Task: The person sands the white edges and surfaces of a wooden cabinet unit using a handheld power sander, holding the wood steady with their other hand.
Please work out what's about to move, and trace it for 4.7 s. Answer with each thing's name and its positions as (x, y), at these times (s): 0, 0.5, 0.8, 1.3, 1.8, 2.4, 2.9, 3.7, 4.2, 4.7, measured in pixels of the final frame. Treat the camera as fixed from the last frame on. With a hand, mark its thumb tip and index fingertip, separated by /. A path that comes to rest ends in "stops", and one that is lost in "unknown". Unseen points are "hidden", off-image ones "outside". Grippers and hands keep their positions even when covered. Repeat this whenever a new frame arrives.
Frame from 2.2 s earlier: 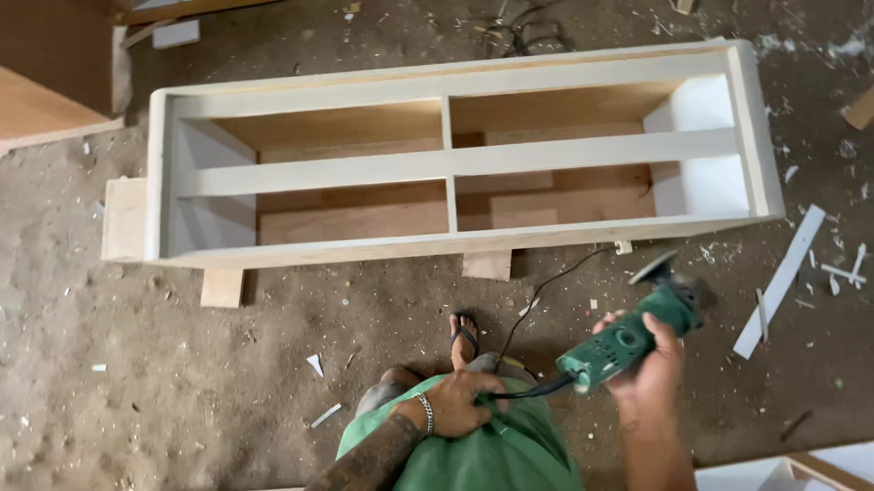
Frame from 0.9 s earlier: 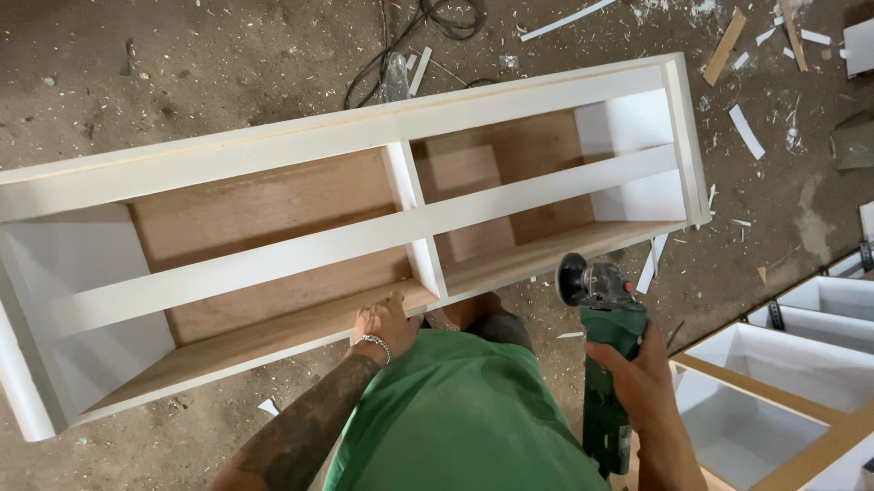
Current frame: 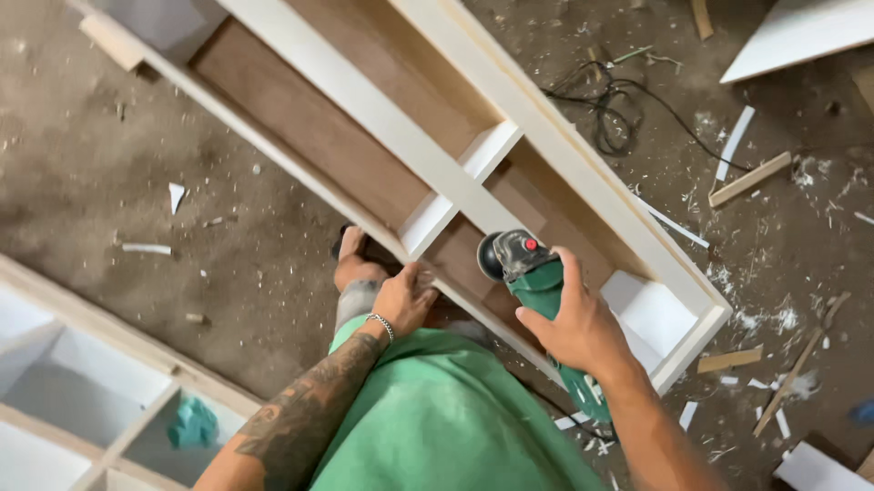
green corded power sander: (546, 303) (472, 268) (465, 264) (456, 266) (452, 267) (465, 259) (459, 260) (460, 252) (448, 260) (475, 241)
left hand: (434, 293)/(426, 272) (375, 205)/(346, 209) (383, 205)/(357, 208) (383, 206)/(355, 206) (382, 206)/(354, 205) (384, 207)/(356, 206) (383, 208)/(354, 208) stops
right hand: (517, 316)/(554, 251) (451, 286)/(469, 224) (446, 282)/(462, 223) (439, 280)/(449, 224) (434, 283)/(445, 226) (447, 272)/(460, 217) (438, 271)/(453, 218) (439, 263)/(456, 210) (429, 271)/(444, 220) (456, 251)/(471, 203)

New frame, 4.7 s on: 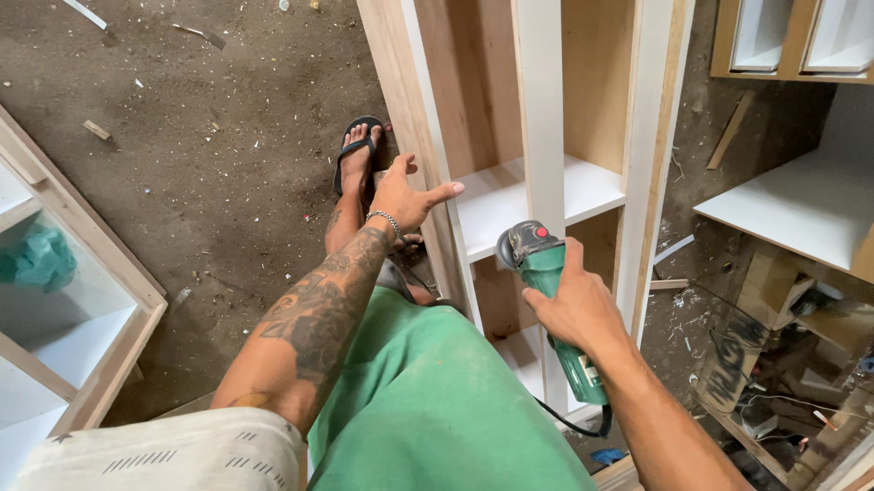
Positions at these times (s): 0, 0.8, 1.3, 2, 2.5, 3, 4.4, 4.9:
green corded power sander: (554, 292) (530, 299) (526, 294) (515, 288) (524, 283) (515, 290) (509, 301) (504, 301)
left hand: (460, 190)/(411, 158) (412, 80)/(367, 76) (406, 81)/(371, 76) (374, 89)/(364, 91) (365, 98)/(356, 101) (386, 86)/(348, 79) (422, 90)/(382, 77) (425, 89)/(386, 75)
right hand: (535, 293)/(565, 250) (515, 314)/(544, 294) (517, 310)/(537, 288) (506, 304)/(529, 277) (522, 300)/(538, 276) (510, 311)/(531, 285) (497, 309)/(529, 278) (486, 308)/(520, 286)

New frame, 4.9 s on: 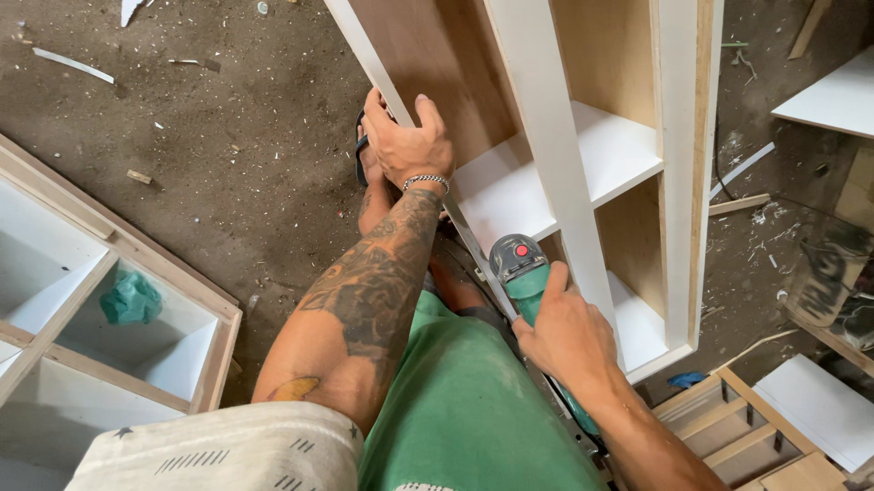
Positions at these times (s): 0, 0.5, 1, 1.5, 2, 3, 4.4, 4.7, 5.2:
green corded power sander: (538, 308) (546, 300) (574, 299) (628, 401) (623, 431) (564, 294) (502, 207) (472, 132) (411, 11)
left hand: (417, 99)/(376, 90) (419, 99)/(377, 91) (421, 102)/(378, 91) (504, 282)/(510, 247) (442, 253)/(452, 233) (348, 241)/(328, 223) (311, 253)/(295, 248) (316, 212)/(307, 199) (389, 102)/(372, 120)
right hand: (520, 318)/(554, 290) (530, 310)/(563, 277) (552, 306)/(591, 273) (611, 387)/(648, 385) (621, 418)/(630, 422) (549, 256)/(537, 260) (471, 162)/(478, 186) (430, 77)/(441, 110) outside

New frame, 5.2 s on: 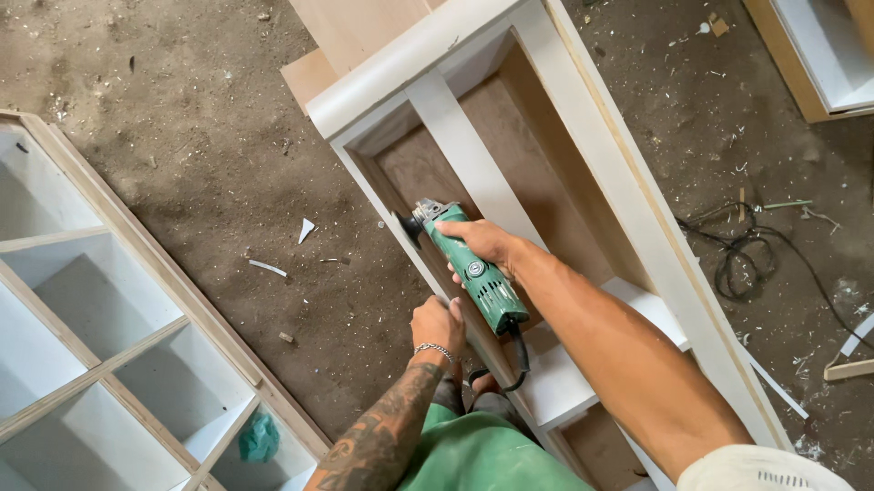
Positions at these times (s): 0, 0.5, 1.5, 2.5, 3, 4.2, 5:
green corded power sander: (467, 259) (439, 215) (537, 363) outside outside (697, 417) (692, 417)
left hand: (459, 301)/(448, 311) (458, 304)/(451, 319) (420, 336)/(408, 317) (560, 448)/(553, 404) (560, 419)/(545, 402) (589, 337)/(561, 341) (585, 333)/(556, 338)
right hand: (434, 227)/(447, 249) (404, 181)/(419, 208) (502, 321)/(512, 351) outside outside (671, 420)/(710, 398) (667, 420)/(706, 399)

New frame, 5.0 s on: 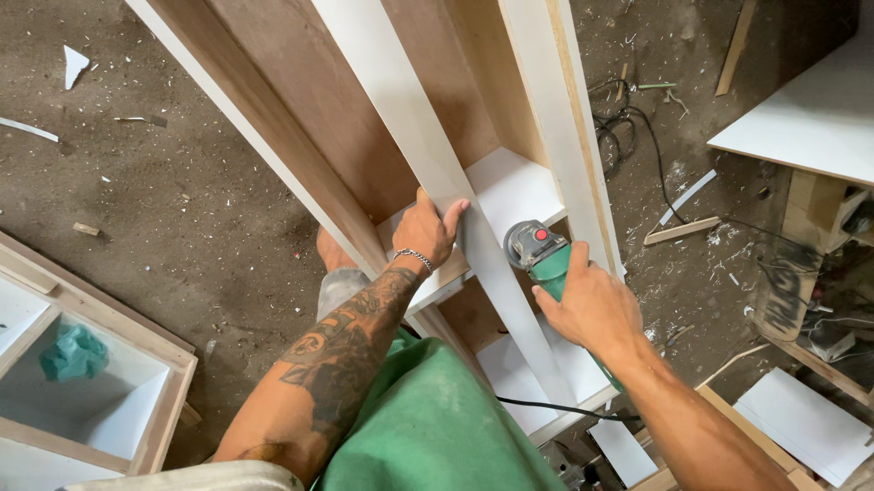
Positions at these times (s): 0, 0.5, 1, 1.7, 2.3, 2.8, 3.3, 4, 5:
green corded power sander: (563, 284) (568, 284) (568, 281) (565, 282) (564, 281) (591, 277) (559, 296) (550, 294) (547, 290)
right hand: (540, 289)/(578, 265) (545, 289)/(583, 266) (544, 283)/(587, 269) (539, 284)/(586, 274) (538, 286)/(583, 270) (571, 297)/(618, 273) (536, 310)/(570, 291) (528, 300)/(561, 288) (526, 299)/(559, 285)

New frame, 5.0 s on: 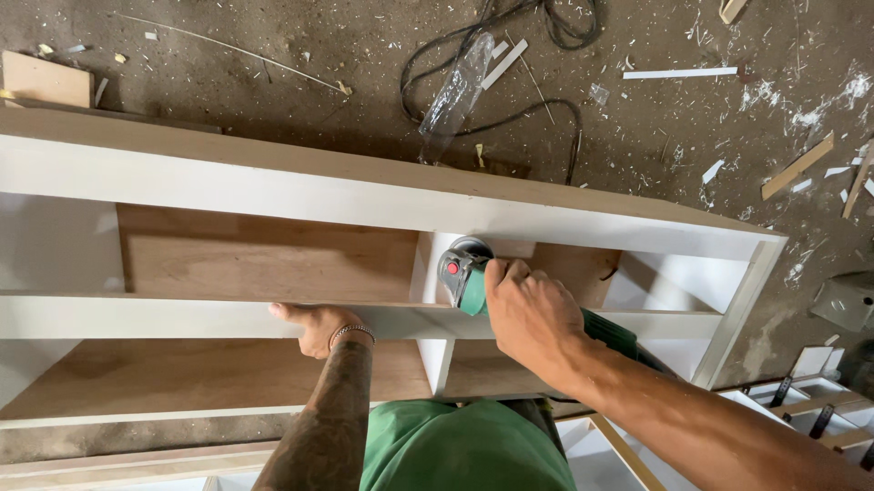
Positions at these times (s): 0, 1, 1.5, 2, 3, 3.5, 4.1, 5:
green corded power sander: (516, 297) (516, 318) (517, 307) (537, 303) (645, 477) (631, 489) outside outside
left hand: (297, 268)/(326, 287) (280, 284)/(320, 294) (282, 301)/(324, 305) (279, 300)/(324, 302) (463, 361)/(463, 310) (449, 402)/(432, 366) (298, 430)/(298, 409) (391, 152)/(361, 130)
right hand: (501, 323)/(524, 283) (502, 339)/(519, 296) (506, 334)/(520, 283) (514, 332)/(554, 280) (651, 467)/(668, 450) (642, 476)/(636, 471) outside (471, 485)/(471, 480)

